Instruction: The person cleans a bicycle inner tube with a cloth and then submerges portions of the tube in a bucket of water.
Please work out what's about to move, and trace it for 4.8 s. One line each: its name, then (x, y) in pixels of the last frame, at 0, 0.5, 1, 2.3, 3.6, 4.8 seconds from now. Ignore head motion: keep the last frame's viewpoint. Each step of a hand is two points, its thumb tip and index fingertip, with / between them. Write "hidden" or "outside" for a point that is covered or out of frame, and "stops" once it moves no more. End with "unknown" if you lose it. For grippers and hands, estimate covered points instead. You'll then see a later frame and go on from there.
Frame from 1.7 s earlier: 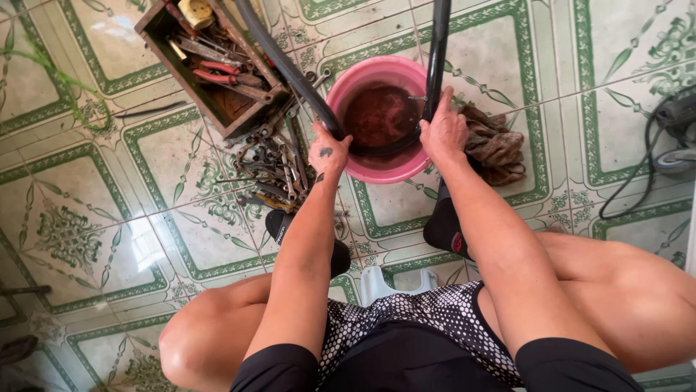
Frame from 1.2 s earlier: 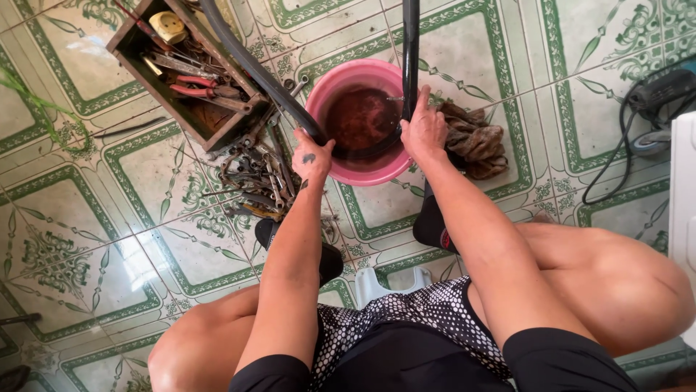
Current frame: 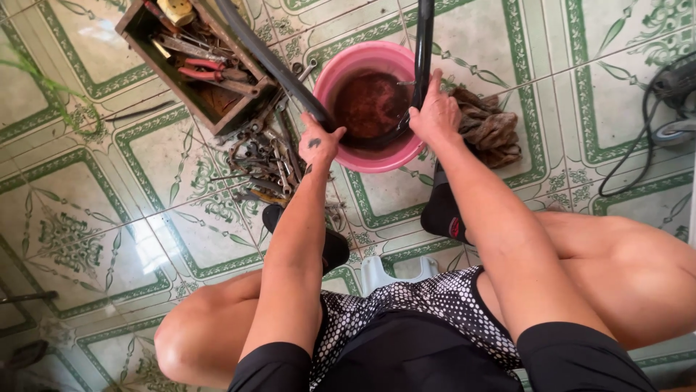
black bicycle inner tube: (376, 143) (376, 160) (373, 138) (377, 136) (373, 112) (381, 163)
left hand: (342, 129)/(307, 119) (333, 122)/(307, 114) (318, 118)/(312, 122) (323, 120)/(305, 114) (299, 110)/(304, 111) (329, 145)/(306, 132)
right hand: (411, 112)/(444, 66) (424, 117)/(437, 74) (440, 92)/(466, 59) (435, 86)/(460, 53) (450, 79)/(441, 93) (435, 102)/(439, 83)

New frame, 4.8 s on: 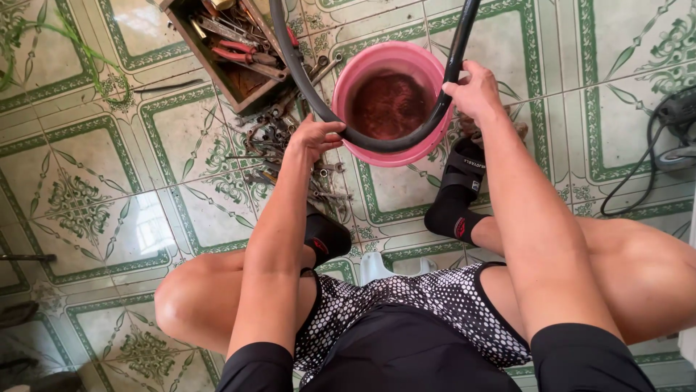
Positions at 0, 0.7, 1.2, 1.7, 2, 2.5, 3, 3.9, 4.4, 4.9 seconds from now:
left hand: (341, 124)/(320, 113) (354, 126)/(331, 99) (355, 120)/(329, 106) (355, 120)/(330, 110) (354, 119)/(329, 110) (355, 121)/(330, 112) (356, 121)/(329, 109) (359, 124)/(333, 114) stops
right hand: (446, 87)/(452, 70) (425, 100)/(436, 76) (423, 102)/(434, 78) (422, 101)/(432, 79) (422, 102)/(431, 81) (424, 106)/(432, 81) (425, 104)/(436, 81) (427, 107)/(438, 87) stops

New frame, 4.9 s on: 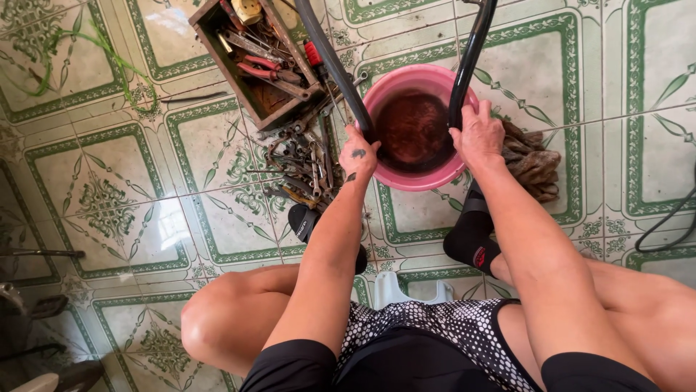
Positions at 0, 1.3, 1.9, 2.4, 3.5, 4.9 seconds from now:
left hand: (378, 144)/(353, 135) (378, 144)/(353, 135) (377, 144)/(353, 134) (380, 145)/(352, 115) (372, 147)/(356, 137) (369, 135)/(354, 128)
right hand: (451, 133)/(463, 113) (449, 134)/(462, 115) (450, 134)/(462, 114) (457, 135)/(466, 118) (468, 138)/(486, 125) (483, 119)/(500, 102)

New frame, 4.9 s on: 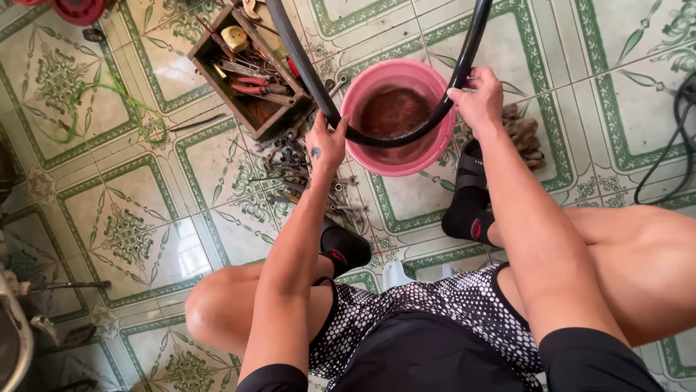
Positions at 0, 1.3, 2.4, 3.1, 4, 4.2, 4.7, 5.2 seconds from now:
black bicycle inner tube: (396, 142) (411, 145) (400, 158) stops
left hand: (348, 118)/(334, 115) (344, 120)/(344, 123) (374, 151)/(342, 125) (361, 134)/(337, 122) (361, 136)/(341, 134) stops
right hand: (449, 91)/(463, 74) (473, 106)/(475, 105) (432, 108)/(447, 72) (430, 118)/(429, 78) (427, 119)/(440, 78) stops

